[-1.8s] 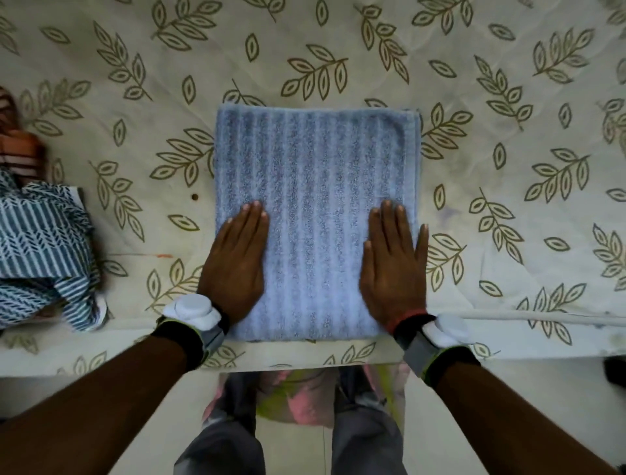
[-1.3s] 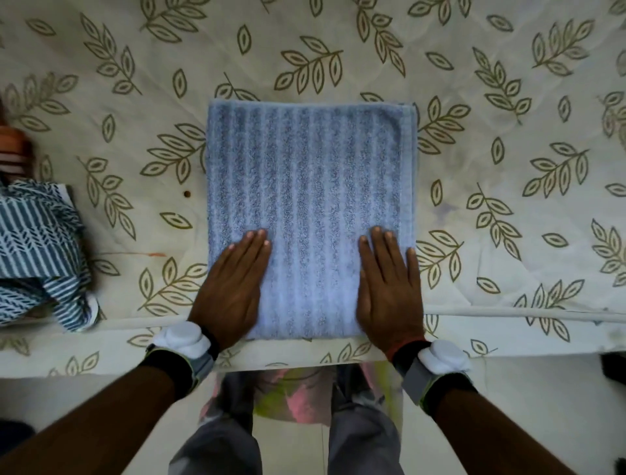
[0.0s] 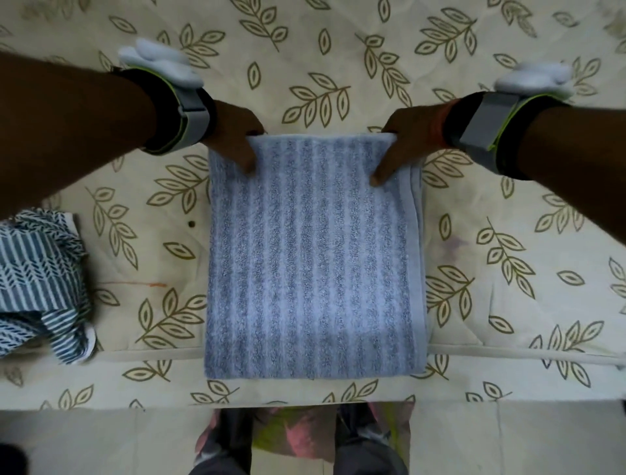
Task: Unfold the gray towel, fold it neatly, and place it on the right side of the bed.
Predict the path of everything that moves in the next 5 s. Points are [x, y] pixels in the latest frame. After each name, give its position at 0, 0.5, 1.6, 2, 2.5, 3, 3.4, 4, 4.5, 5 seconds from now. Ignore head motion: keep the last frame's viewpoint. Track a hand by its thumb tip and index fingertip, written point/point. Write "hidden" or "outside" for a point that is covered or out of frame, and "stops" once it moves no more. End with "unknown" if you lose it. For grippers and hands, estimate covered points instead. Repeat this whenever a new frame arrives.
blue-gray ribbed towel: [316, 257] [318, 212] [313, 242] [318, 244] [319, 239] [319, 240] [318, 240] [390, 225] outside outside
left hand: [254, 171]/[252, 150] [231, 197]/[228, 172] [298, 171]/[294, 140] [260, 223]/[254, 186] [255, 226]/[250, 182] [252, 223]/[250, 180] [250, 224]/[232, 183] [317, 187]/[296, 185] outside outside
right hand: [373, 184]/[388, 165] [414, 179]/[407, 155] [325, 175]/[327, 150] [377, 219]/[388, 187] [393, 222]/[402, 183] [390, 232]/[397, 181] [396, 216]/[415, 182] [480, 222]/[476, 227] outside outside

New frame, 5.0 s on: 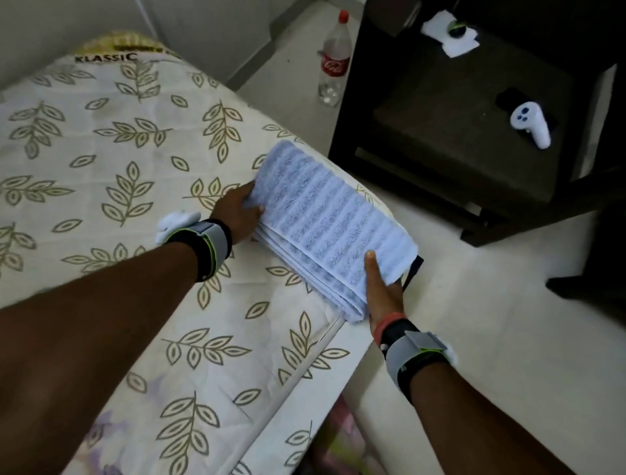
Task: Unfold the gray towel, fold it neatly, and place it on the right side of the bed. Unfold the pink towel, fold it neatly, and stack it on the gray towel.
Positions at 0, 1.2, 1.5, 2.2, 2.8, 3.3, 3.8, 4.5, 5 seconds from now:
left hand: [264, 205]/[252, 184] outside outside unknown
right hand: [363, 249]/[371, 255] outside outside unknown

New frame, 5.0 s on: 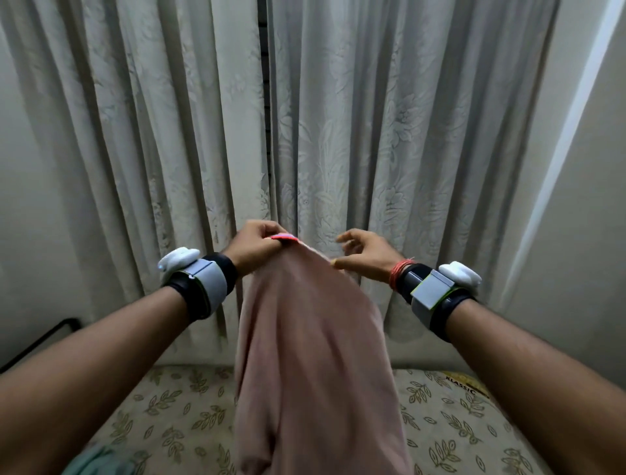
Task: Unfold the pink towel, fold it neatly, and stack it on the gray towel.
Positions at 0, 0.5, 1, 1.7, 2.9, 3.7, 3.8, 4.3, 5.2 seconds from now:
pink towel: [315, 362] [301, 371] [318, 376] [309, 393] [306, 397] [325, 401] [327, 399] [328, 392] [329, 403]
left hand: [290, 242]/[290, 245] [305, 286]/[302, 283] [297, 270]/[292, 284] [311, 287]/[307, 296] [313, 268]/[303, 274] [312, 310]/[319, 291] [314, 306]/[319, 298] [317, 350]/[312, 340] [329, 305]/[326, 324]
right hand: [331, 264]/[335, 247] [320, 266]/[316, 273] [346, 251]/[347, 263] [311, 290]/[327, 302] [315, 272]/[325, 284] [306, 265]/[328, 279] [307, 268]/[325, 279] [325, 244]/[337, 252] [320, 270]/[328, 274]

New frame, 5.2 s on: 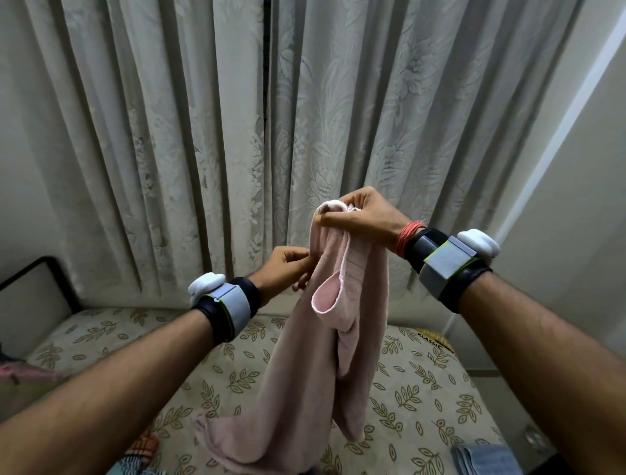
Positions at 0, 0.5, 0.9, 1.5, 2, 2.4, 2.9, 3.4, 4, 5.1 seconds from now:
pink towel: [313, 348] [314, 342] [307, 321] [322, 327] [306, 350] [298, 362] [319, 341] [303, 327] [298, 374] [303, 361]
left hand: [323, 255]/[319, 274] [298, 282]/[297, 276] [276, 230]/[273, 245] [260, 304]/[254, 306] [305, 238]/[307, 240] [296, 269]/[296, 262] [246, 316]/[241, 321] [216, 302]/[215, 307] [279, 262]/[265, 276] [222, 288]/[229, 293]
right hand: [318, 219]/[326, 224] [322, 213]/[324, 217] [352, 202]/[362, 218] [382, 186]/[405, 207] [326, 263]/[325, 244] [318, 245]/[317, 255] [346, 208]/[345, 222] [375, 201]/[380, 218] [301, 287]/[299, 261] [333, 267]/[346, 277]

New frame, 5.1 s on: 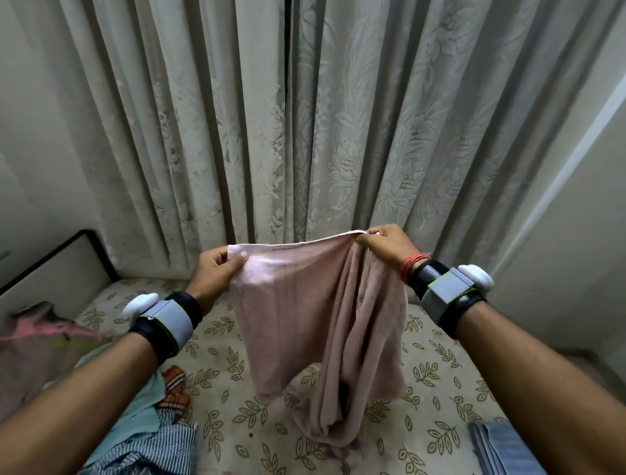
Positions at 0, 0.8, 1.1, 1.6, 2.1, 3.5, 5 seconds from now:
pink towel: [323, 328] [319, 396] [309, 422] [304, 420] [304, 415] [327, 355] [327, 365]
left hand: [244, 257]/[251, 261] [317, 323]/[314, 348] [313, 337]/[329, 351] [297, 359]/[314, 354] [308, 325]/[313, 340] [290, 359]/[283, 361] [190, 444]/[187, 458]
right hand: [354, 238]/[367, 249] [328, 315]/[325, 324] [312, 333]/[308, 327] [306, 348]/[305, 323] [305, 337]/[305, 319] [373, 247]/[363, 241] [417, 217]/[411, 209]

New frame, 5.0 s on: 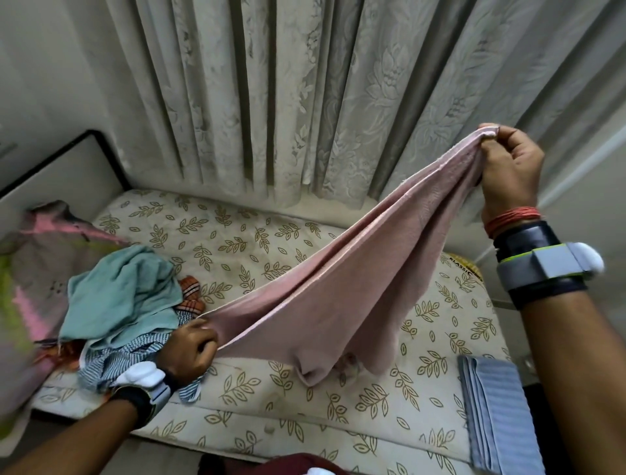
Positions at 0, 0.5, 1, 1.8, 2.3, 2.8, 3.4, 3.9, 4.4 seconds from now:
pink towel: [352, 289] [348, 287] [353, 291] [345, 289] [314, 305] [301, 299] [308, 304] [309, 324] [295, 349]
left hand: [212, 341]/[209, 353] [197, 337]/[196, 333] [194, 332]/[193, 338] [181, 300]/[176, 299] [278, 217]/[286, 214] [161, 179]/[173, 171] [189, 190]/[204, 182] [274, 269]/[285, 265] [304, 293]/[311, 289]
right hand: [483, 140]/[478, 130] [485, 149]/[479, 138] [472, 156]/[466, 147] [486, 151]/[480, 142] [397, 200]/[383, 196] [443, 228]/[434, 228] [437, 232]/[430, 235] [365, 276]/[359, 271] [316, 293]/[314, 291]

